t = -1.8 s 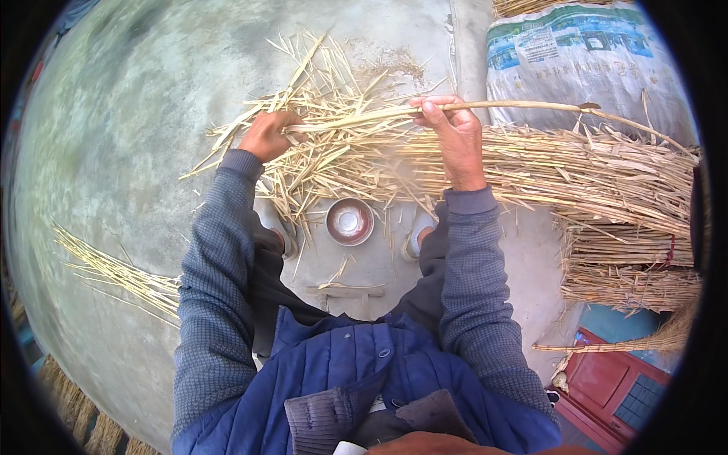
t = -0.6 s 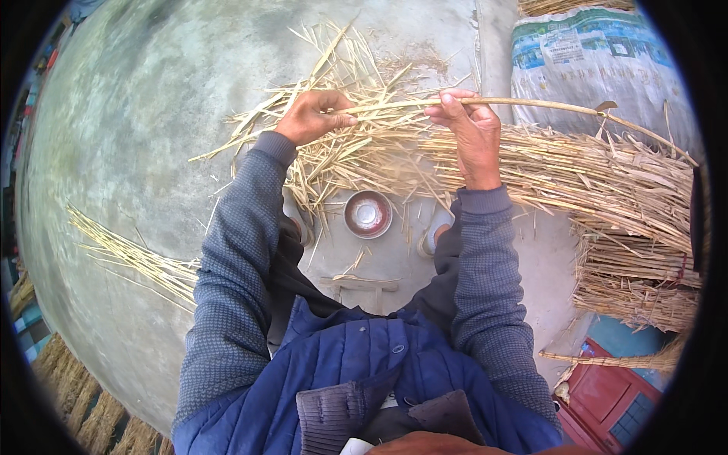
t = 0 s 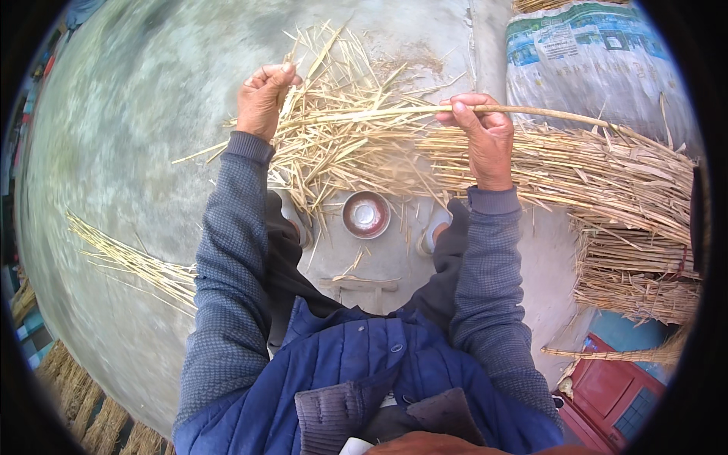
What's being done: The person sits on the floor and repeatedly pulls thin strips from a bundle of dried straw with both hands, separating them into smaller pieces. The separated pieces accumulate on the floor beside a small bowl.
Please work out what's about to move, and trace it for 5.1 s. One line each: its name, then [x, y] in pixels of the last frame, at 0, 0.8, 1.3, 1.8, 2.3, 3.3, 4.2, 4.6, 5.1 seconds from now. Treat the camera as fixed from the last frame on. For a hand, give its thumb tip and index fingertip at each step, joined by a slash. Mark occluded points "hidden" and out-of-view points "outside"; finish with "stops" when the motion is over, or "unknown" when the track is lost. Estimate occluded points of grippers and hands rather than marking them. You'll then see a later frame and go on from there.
long dried reed stalk: [441, 108] [441, 93] [428, 100] [426, 106] [412, 103] [408, 100] [407, 94] [393, 102] [382, 103]
left hand: [293, 71]/[292, 74] [297, 117]/[288, 111] [344, 111]/[338, 106] [363, 86]/[357, 86] [333, 100]/[321, 90] [336, 105]/[330, 101] [301, 110]/[293, 105] [373, 105]/[364, 102] [343, 120]/[337, 113]
right hand: [457, 103]/[453, 99] [470, 85]/[471, 86] [437, 97]/[434, 95] [422, 100]/[414, 98] [430, 96]/[425, 95] [443, 96]/[437, 89] [447, 89]/[442, 88] [409, 100]/[403, 97] [421, 100]/[416, 96]

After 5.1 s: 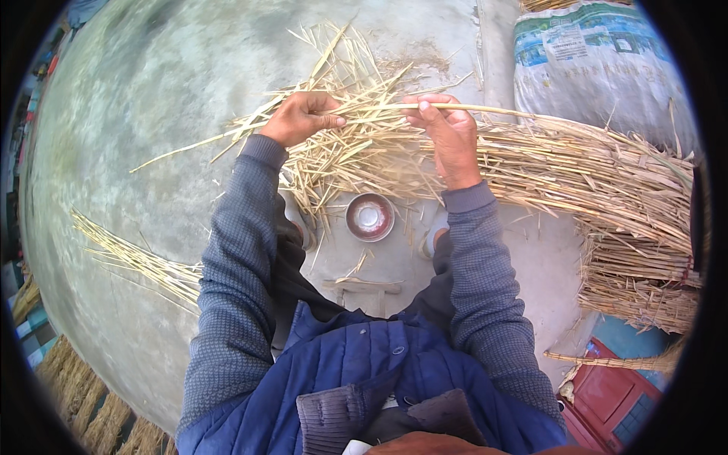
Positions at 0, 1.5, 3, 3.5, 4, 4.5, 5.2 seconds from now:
long dried reed stalk: [384, 107] [386, 105] [375, 102] [380, 104] [375, 98] [376, 105] [365, 107]
left hand: [345, 124]/[339, 116] [373, 115]/[367, 104] [325, 91]/[322, 94] [374, 111]/[368, 96] [342, 112]/[333, 108] [383, 92]/[376, 88] [372, 98]/[362, 90]
right hand: [425, 104]/[420, 99] [421, 103]/[416, 93] [443, 92]/[437, 105] [402, 98]/[397, 106] [453, 95]/[447, 91] [441, 99]/[438, 98] [420, 104]/[418, 101]

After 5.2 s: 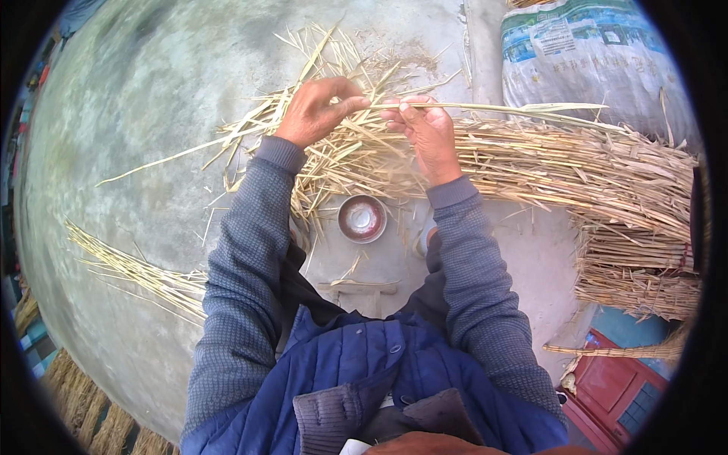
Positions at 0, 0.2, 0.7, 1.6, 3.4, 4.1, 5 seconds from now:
long dried reed stalk: [353, 109] [349, 109] [336, 122] [345, 118] [337, 117] [332, 119] [326, 121]
left hand: [359, 100]/[349, 92] [361, 113]/[348, 107] [340, 128]/[327, 124] [383, 115]/[374, 109] [373, 105]/[365, 103] [329, 84]/[316, 74] [388, 118]/[380, 112]
right hand: [407, 104]/[405, 102] [410, 101]/[407, 100] [435, 101]/[431, 101] [414, 102]/[406, 94] [417, 105]/[412, 103] [428, 104]/[425, 100] [425, 106]/[420, 99]

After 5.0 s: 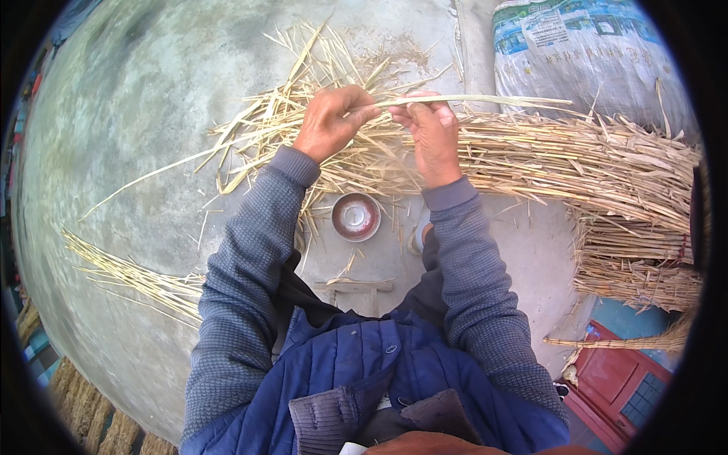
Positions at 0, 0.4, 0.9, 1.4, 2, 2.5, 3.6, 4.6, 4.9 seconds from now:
long dried reed stalk: [313, 121] [312, 117] [300, 124] [292, 110] [283, 133] [286, 129] [271, 131] [259, 139] [250, 146]
left hand: [377, 115]/[368, 109] [344, 74]/[340, 73] [368, 111]/[356, 98] [328, 109]/[316, 111] [374, 113]/[366, 108] [371, 106]/[363, 101] [327, 118]/[313, 113] [340, 97]/[331, 86] [348, 109]/[338, 106]
right hand: [415, 101]/[409, 94] [411, 102]/[409, 97] [398, 96]/[396, 95] [435, 91]/[428, 87] [402, 99]/[398, 100] [404, 93]/[395, 97] [422, 93]/[412, 93] [406, 96]/[395, 97] [420, 91]/[413, 85]

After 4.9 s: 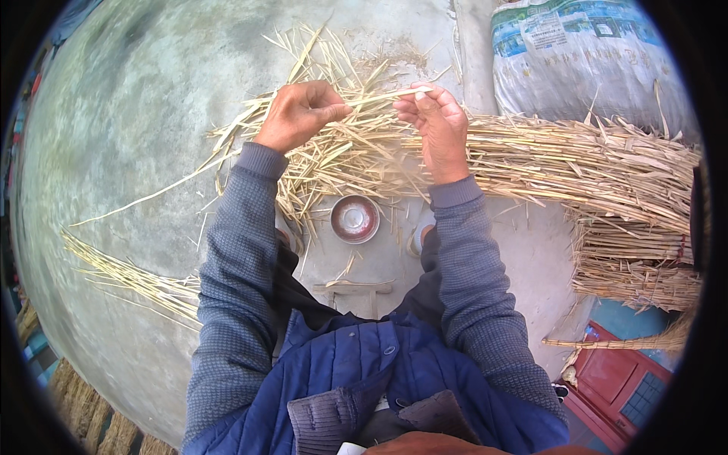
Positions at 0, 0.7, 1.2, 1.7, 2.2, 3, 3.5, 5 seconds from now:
long dried reed stalk: [250, 148] [244, 152] [239, 161] [226, 135] [233, 144] [213, 190] [154, 313] hidden
left hand: [348, 112]/[338, 109] [374, 114]/[364, 109] [343, 85]/[336, 81] [281, 51]/[279, 54] [329, 116]/[320, 114] [300, 169]/[286, 165] [235, 344]/[225, 337] [342, 230]/[341, 230]
right hand: [420, 93]/[413, 88] [403, 104]/[398, 103] [400, 105]/[395, 107] [406, 102]/[400, 105] [411, 99]/[407, 100] [431, 85]/[426, 80] [388, 98]/[399, 75] [484, 155]/[493, 141]

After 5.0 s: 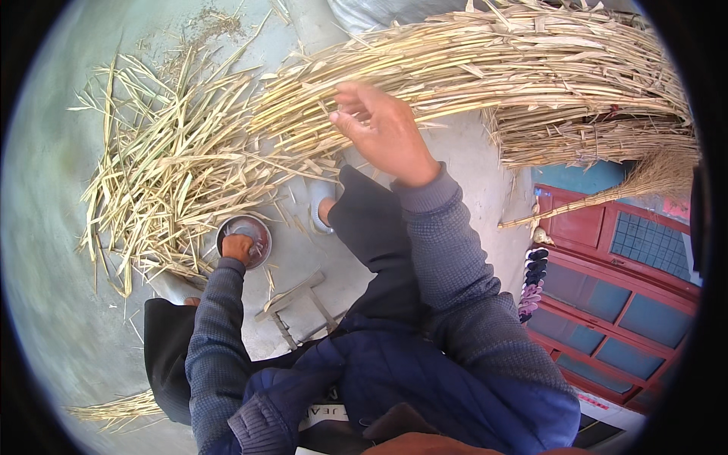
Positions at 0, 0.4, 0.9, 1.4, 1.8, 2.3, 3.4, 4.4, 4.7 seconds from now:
long dried reed stalk: hidden hidden [465, 107] [461, 85] [435, 61] [430, 40] [319, 118] [287, 121] [251, 113]
left hand: [244, 248]/[242, 250] [238, 243]/[239, 239] [265, 231]/[254, 230] [240, 186]/[219, 162] [208, 181]/[193, 173] [131, 172]/[117, 190] [159, 198]/[167, 215] [172, 201]/[156, 191] [112, 230]/[101, 220]
right hand: [337, 119]/[343, 91] [445, 98]/[446, 100] [448, 100]/[457, 110] [427, 74]/[422, 80] [385, 75]/[370, 74] [297, 81]/[296, 84] [246, 155]/[240, 139] [181, 186]/[180, 174] [247, 119]/[242, 109]

